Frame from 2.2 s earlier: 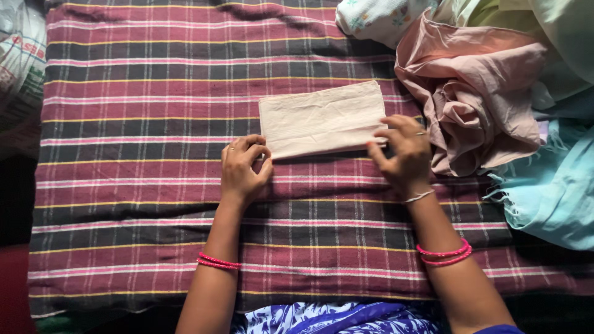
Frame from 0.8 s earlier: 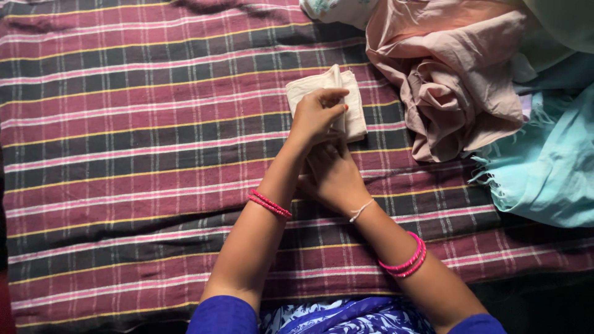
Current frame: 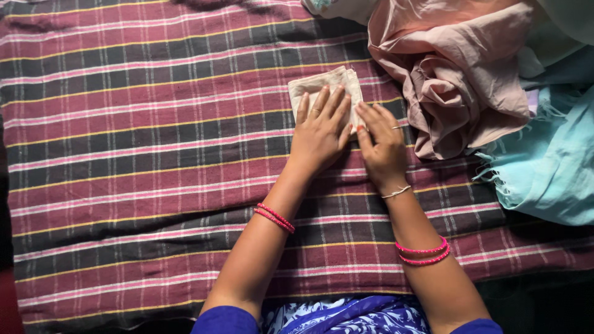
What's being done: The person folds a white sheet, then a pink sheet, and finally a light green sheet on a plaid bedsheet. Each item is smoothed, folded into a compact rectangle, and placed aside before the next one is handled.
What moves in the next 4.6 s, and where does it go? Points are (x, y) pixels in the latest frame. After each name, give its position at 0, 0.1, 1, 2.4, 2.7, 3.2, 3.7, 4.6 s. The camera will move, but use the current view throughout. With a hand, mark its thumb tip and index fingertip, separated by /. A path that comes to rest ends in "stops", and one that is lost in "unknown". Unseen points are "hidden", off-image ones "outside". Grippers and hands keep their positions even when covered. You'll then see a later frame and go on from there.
small cream-white cloth: (326, 104) (324, 104) (320, 108) (258, 141) (258, 141) (242, 140) (107, 159) (84, 167)
pink cloth: (450, 76) (450, 76) (450, 76) (450, 76) (450, 76) (450, 76) (446, 69) (284, 126)
left hand: (351, 126)/(350, 95) (351, 128)/(350, 94) (343, 111)/(328, 99) (301, 152)/(278, 118) (279, 135)/(238, 115) (252, 133)/(230, 119) (96, 163)/(67, 155) (219, 125)/(211, 110)
right hand: (361, 128)/(357, 112) (355, 131)/(350, 116) (349, 134)/(360, 126) (308, 170)/(313, 138) (309, 169)/(313, 138) (330, 146)/(335, 125) (433, 118)/(452, 94) (305, 185)/(299, 179)

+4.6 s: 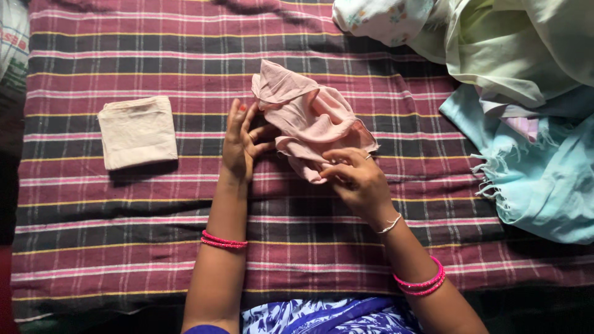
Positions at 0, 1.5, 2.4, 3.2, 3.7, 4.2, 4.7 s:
pink cloth: (314, 122) (325, 32) (273, 73) (284, 111) (291, 113) (292, 123) (288, 126)
left hand: (249, 114)/(238, 100) (105, 80)/(117, 76) (195, 151)/(183, 149) (179, 173)/(171, 172) (198, 199)/(195, 194) (178, 210)/(181, 214) (179, 211)/(181, 221)
right hand: (326, 180)/(323, 174) (528, 96)/(513, 78) (394, 134)/(392, 134) (401, 154)/(412, 140) (408, 190)/(406, 183) (454, 174)/(445, 179) (396, 180)/(398, 163)

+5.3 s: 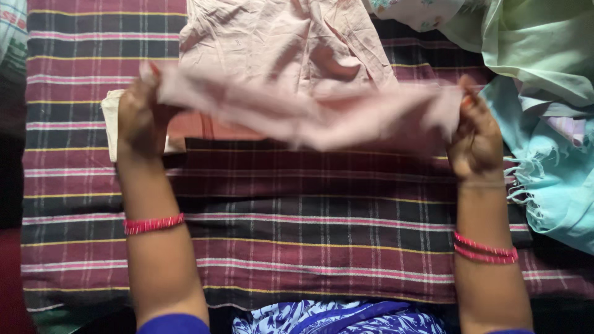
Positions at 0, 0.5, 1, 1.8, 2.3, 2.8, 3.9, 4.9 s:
pink cloth: (302, 88) (296, 64) (291, 62) (327, 75) (303, 100) (298, 99) (284, 99) (318, 24)
left hand: (157, 74)/(171, 68) (180, 109)/(163, 108) (183, 121)/(168, 108) (171, 119)/(171, 118) (170, 147)/(169, 146) (160, 151)/(159, 151) (162, 148)/(161, 147) (99, 30)/(105, 30)
right hand: (468, 104)/(462, 89) (413, 106)/(414, 93) (405, 102)/(410, 92) (473, 101)/(475, 111) (439, 115)/(438, 114) (428, 119)/(417, 105) (401, 145)/(402, 138) (504, 54)/(504, 55)

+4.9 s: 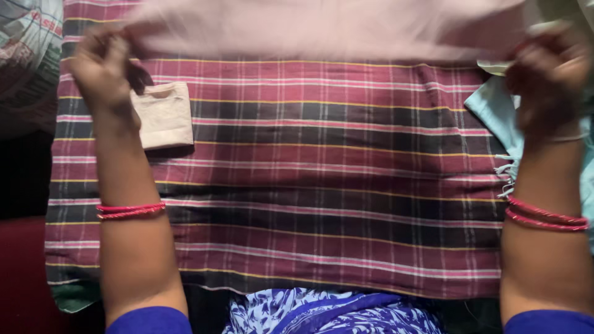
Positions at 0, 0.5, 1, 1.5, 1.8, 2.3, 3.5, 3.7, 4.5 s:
pink cloth: (325, 26) (307, 95) (310, 116) (310, 117) (306, 116) (308, 114) (313, 117) (315, 116) (317, 111)
left hand: (118, 36)/(123, 36) (185, 143)/(186, 143) (192, 164)/(187, 167) (225, 124)/(218, 123) (312, 137)/(308, 107) (348, 141)/(349, 128) (431, 65)/(431, 53) (441, 70)/(447, 55) (438, 99)/(434, 63)
right hand: (524, 53)/(524, 54) (442, 136)/(443, 133) (439, 158)/(449, 151) (414, 117)/(412, 105) (369, 137)/(366, 132) (403, 110)/(405, 94) (453, 173)/(458, 177) (452, 175)/(462, 179) (446, 163)/(456, 156)

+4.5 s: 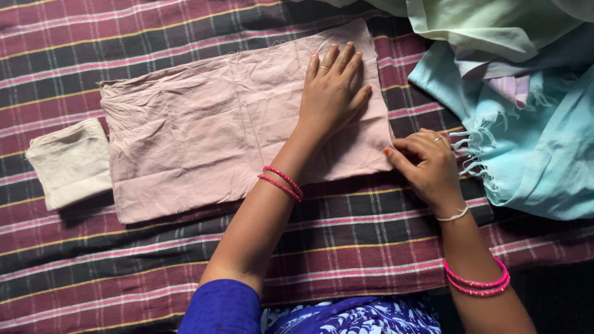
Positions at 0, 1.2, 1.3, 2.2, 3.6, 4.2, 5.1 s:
pink cloth: (249, 125) (247, 131) (246, 131) (253, 133) (261, 136) (261, 133) (253, 131)
left hand: (368, 89)/(357, 53) (349, 45)/(352, 37) (354, 41)/(351, 39) (242, 81)/(239, 75) (127, 91)/(123, 93) (127, 92)/(125, 92) (257, 123)/(244, 92)
right hand: (386, 155)/(395, 146) (389, 162)/(396, 163) (389, 162)/(395, 163) (396, 136)/(400, 125) (359, 59)/(358, 55) (363, 46)/(367, 46) (266, 127)/(265, 95)

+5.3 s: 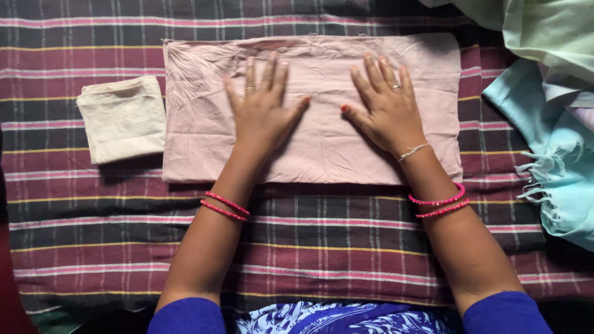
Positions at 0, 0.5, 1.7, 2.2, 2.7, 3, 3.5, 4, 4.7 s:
pink cloth: (314, 109) (315, 113) (309, 121) (313, 119) (316, 120) (321, 132) (330, 138) (335, 124) (335, 121)
left hand: (308, 98)/(283, 62) (226, 93)/(201, 67) (218, 165)/(193, 138) (187, 191)/(187, 168) (176, 190)/(181, 171) (170, 205)/(176, 188) (169, 162)/(168, 149) (200, 120)/(200, 117) (200, 98)/(198, 93)
right hand: (343, 109)/(355, 69) (408, 113)/(434, 75) (411, 187)/(427, 146) (457, 183)/(438, 164) (470, 189)/(455, 171) (481, 194)/(467, 181) (506, 162)/(496, 151) (486, 115)/(482, 107) (479, 114)/(479, 107)

